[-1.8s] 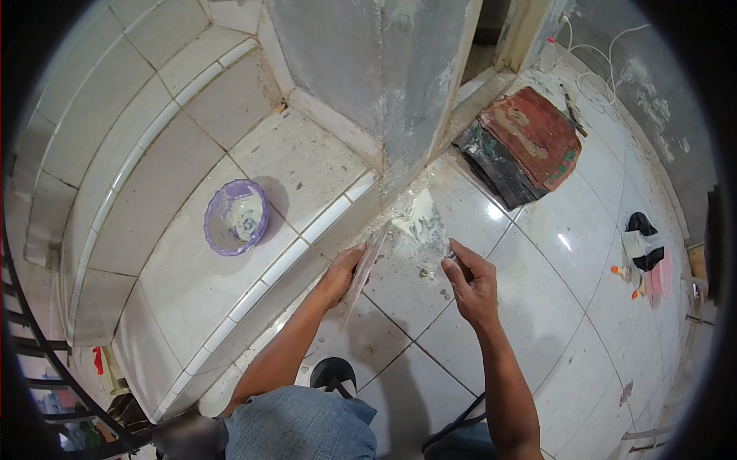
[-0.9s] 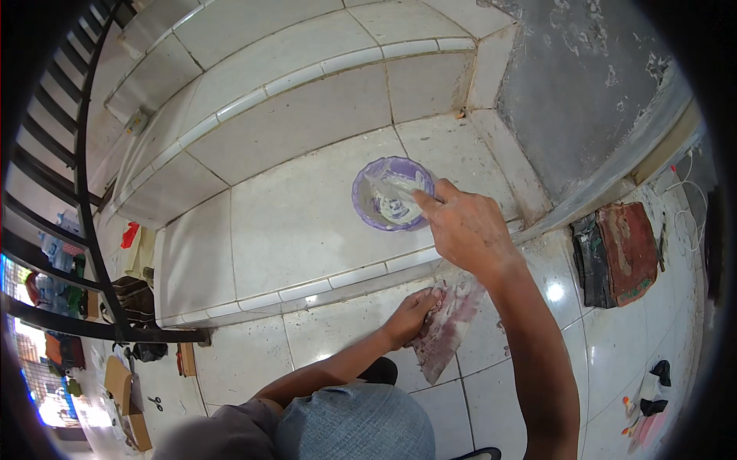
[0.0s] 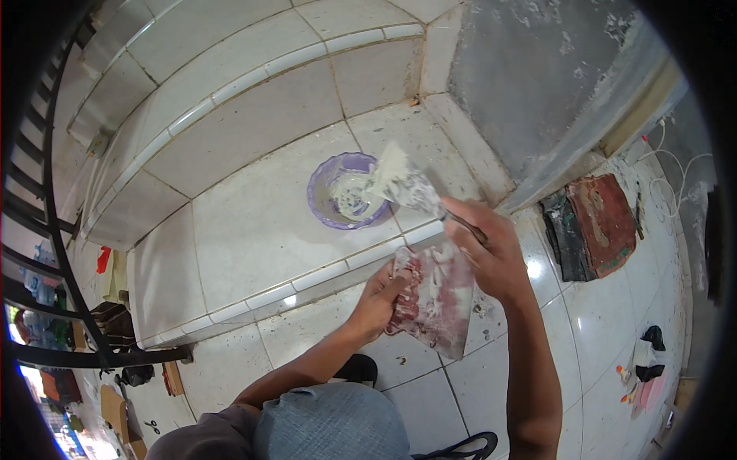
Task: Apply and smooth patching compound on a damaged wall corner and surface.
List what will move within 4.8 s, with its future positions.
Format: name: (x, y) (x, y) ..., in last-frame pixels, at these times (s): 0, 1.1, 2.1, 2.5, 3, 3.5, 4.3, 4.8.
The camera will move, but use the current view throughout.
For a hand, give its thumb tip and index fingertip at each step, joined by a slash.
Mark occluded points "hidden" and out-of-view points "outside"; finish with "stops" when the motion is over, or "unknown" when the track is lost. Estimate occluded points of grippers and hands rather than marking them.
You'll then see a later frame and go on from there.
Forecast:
metal putty knife with dark handle: (424, 198) (488, 304) (478, 308) (480, 317) (497, 308) (494, 256) (475, 210) (494, 238)
red plaster-smeared flat scraper: (433, 297) (433, 277) (443, 264) (453, 287) (432, 290) (409, 287) (393, 299) (396, 299)
left hand: (409, 274)/(416, 266) (411, 244)/(420, 237) (421, 274)/(420, 252) (420, 300)/(427, 287) (404, 298)/(412, 295) (388, 287)/(389, 273) (378, 290)/(380, 281) (378, 290)/(379, 280)
right hand: (452, 229)/(443, 203) (514, 326)/(497, 310) (497, 330)/(481, 311) (500, 333)/(484, 318) (517, 325)/(498, 313) (499, 267)/(492, 256) (432, 215)/(437, 210) (500, 248)/(492, 246)

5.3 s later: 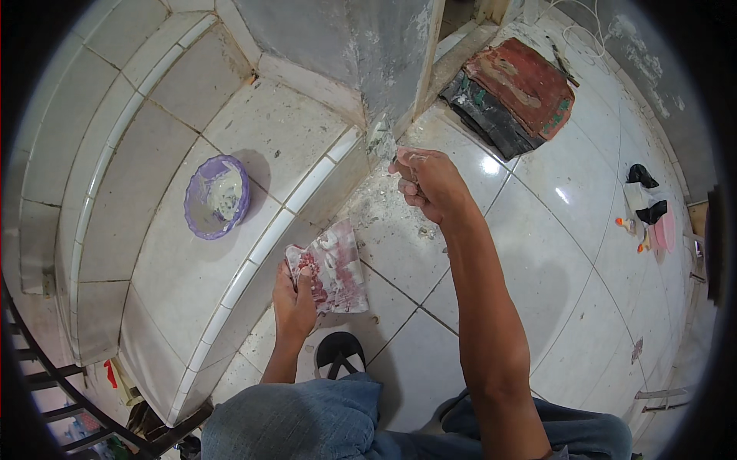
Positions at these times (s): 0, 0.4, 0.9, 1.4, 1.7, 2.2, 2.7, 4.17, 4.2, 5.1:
metal putty knife with dark handle: (388, 148) (389, 148) (411, 154) (379, 139) (382, 197) (389, 146) (401, 144) (376, 165) (379, 167) (394, 157)
right hand: (402, 153)/(395, 157) (409, 151)/(401, 159) (422, 164)/(414, 168) (358, 154)/(357, 146) (388, 179)/(378, 184) (395, 167)/(394, 155) (407, 155)/(405, 149) (390, 182)/(385, 175) (394, 183)/(388, 176) (394, 173)/(394, 165)

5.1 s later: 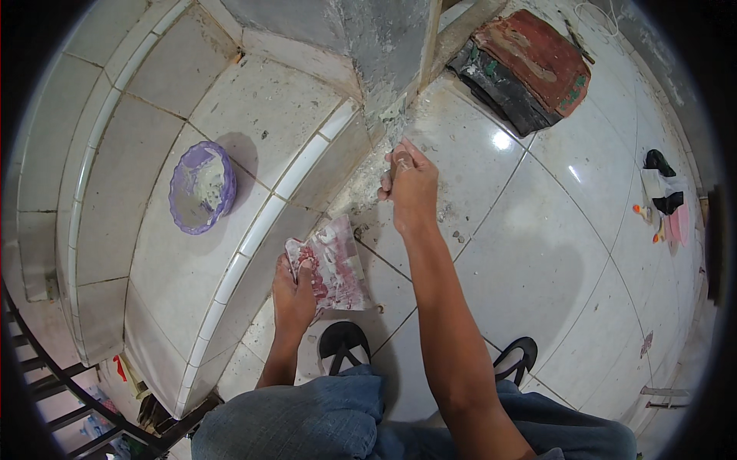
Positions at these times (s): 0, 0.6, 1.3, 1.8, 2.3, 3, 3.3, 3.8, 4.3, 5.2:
metal putty knife with dark handle: (397, 131) (386, 153) (388, 136) (366, 128) (404, 140) (393, 140) (388, 146) (404, 144) (405, 137) (398, 123)
red plaster-smeared flat scraper: (328, 267) (336, 266) (338, 266) stops
left hand: (306, 263)/(304, 258) (311, 261)/(310, 254) (315, 261)/(313, 256) (321, 265)/(321, 264) (317, 266)/(317, 260) stops
right hand: (398, 149)/(398, 140) (384, 170)/(376, 160) (397, 152)/(390, 147) (346, 140)/(335, 141) (409, 153)/(402, 151) (398, 153)/(392, 147) (394, 161)/(390, 154) (413, 156)/(402, 155) (424, 133)/(415, 135) (423, 125)/(413, 119)

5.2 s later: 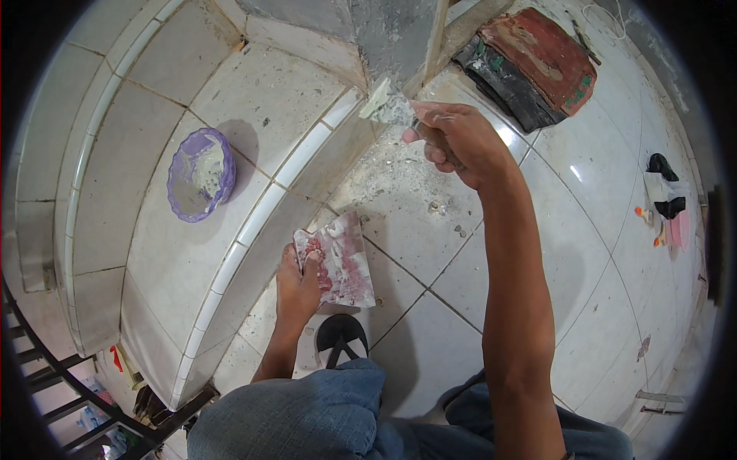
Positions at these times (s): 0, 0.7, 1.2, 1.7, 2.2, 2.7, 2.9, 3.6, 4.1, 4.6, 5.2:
metal putty knife with dark handle: (402, 113) (392, 117) (419, 82) (406, 114) (406, 94) (415, 96) (415, 85) (400, 93) (389, 107) (398, 134) (399, 134)
left hand: (314, 255)/(312, 247) (313, 256)/(310, 248) (316, 257)/(316, 249) (317, 258)/(314, 250) (318, 259)/(316, 248) (320, 260)/(318, 250) (317, 262)/(316, 252) (326, 258)/(326, 253) stops
right hand: (428, 115)/(417, 109) (410, 116)/(404, 119) (435, 84)/(427, 99) (419, 116)/(411, 116) (432, 101)/(421, 98) (429, 103)/(422, 96) (437, 99)/(427, 90) (426, 106)/(412, 98) (412, 123)/(406, 107) (407, 150)/(405, 138) (408, 148)/(407, 140)

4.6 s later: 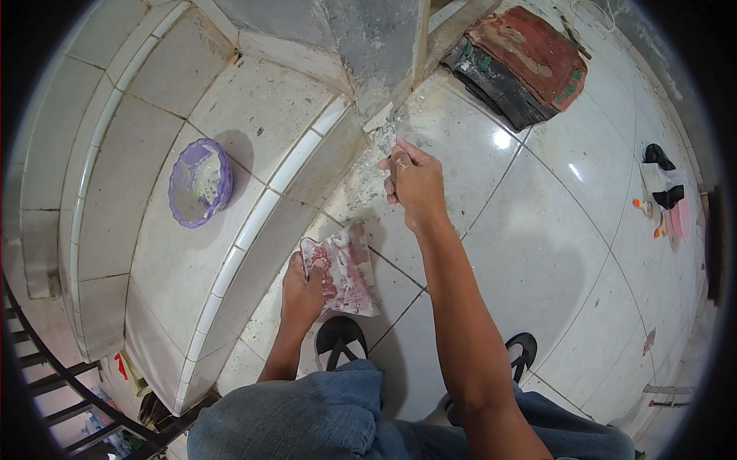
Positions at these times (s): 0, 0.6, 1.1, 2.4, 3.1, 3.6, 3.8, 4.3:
metal putty knife with dark handle: (387, 138) (387, 139) (381, 128) (404, 99) (383, 111) (391, 108) (416, 114) (381, 99)
right hand: (396, 153)/(394, 142) (396, 151)/(397, 143) (393, 141)/(391, 133) (410, 114)/(406, 108) (399, 124)/(395, 119) (408, 120)/(397, 123) (435, 124)/(422, 129) (364, 112)/(363, 108)

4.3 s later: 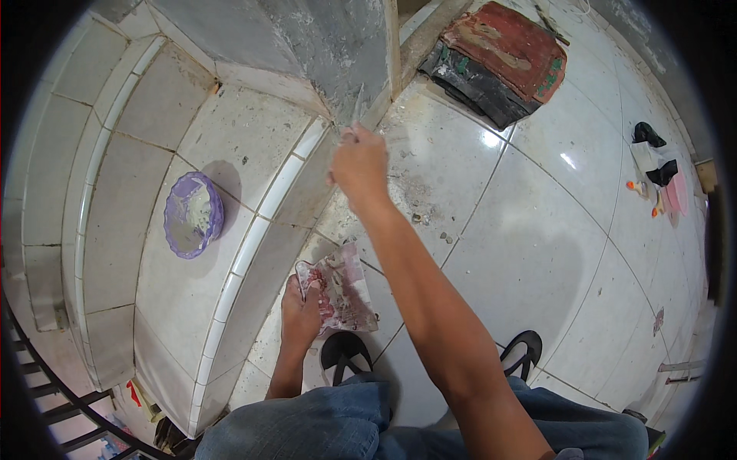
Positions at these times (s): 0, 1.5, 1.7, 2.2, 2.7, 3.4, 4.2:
metal putty knife with dark handle: (358, 115) (364, 129) (355, 142) (396, 152) (387, 135) (380, 134) (399, 108)
right hand: (342, 130)/(342, 126) (370, 142)/(369, 139) (363, 151)/(357, 153) (412, 156)/(401, 153) (406, 134)/(398, 133) (398, 130)/(389, 128) (421, 103)/(405, 100)

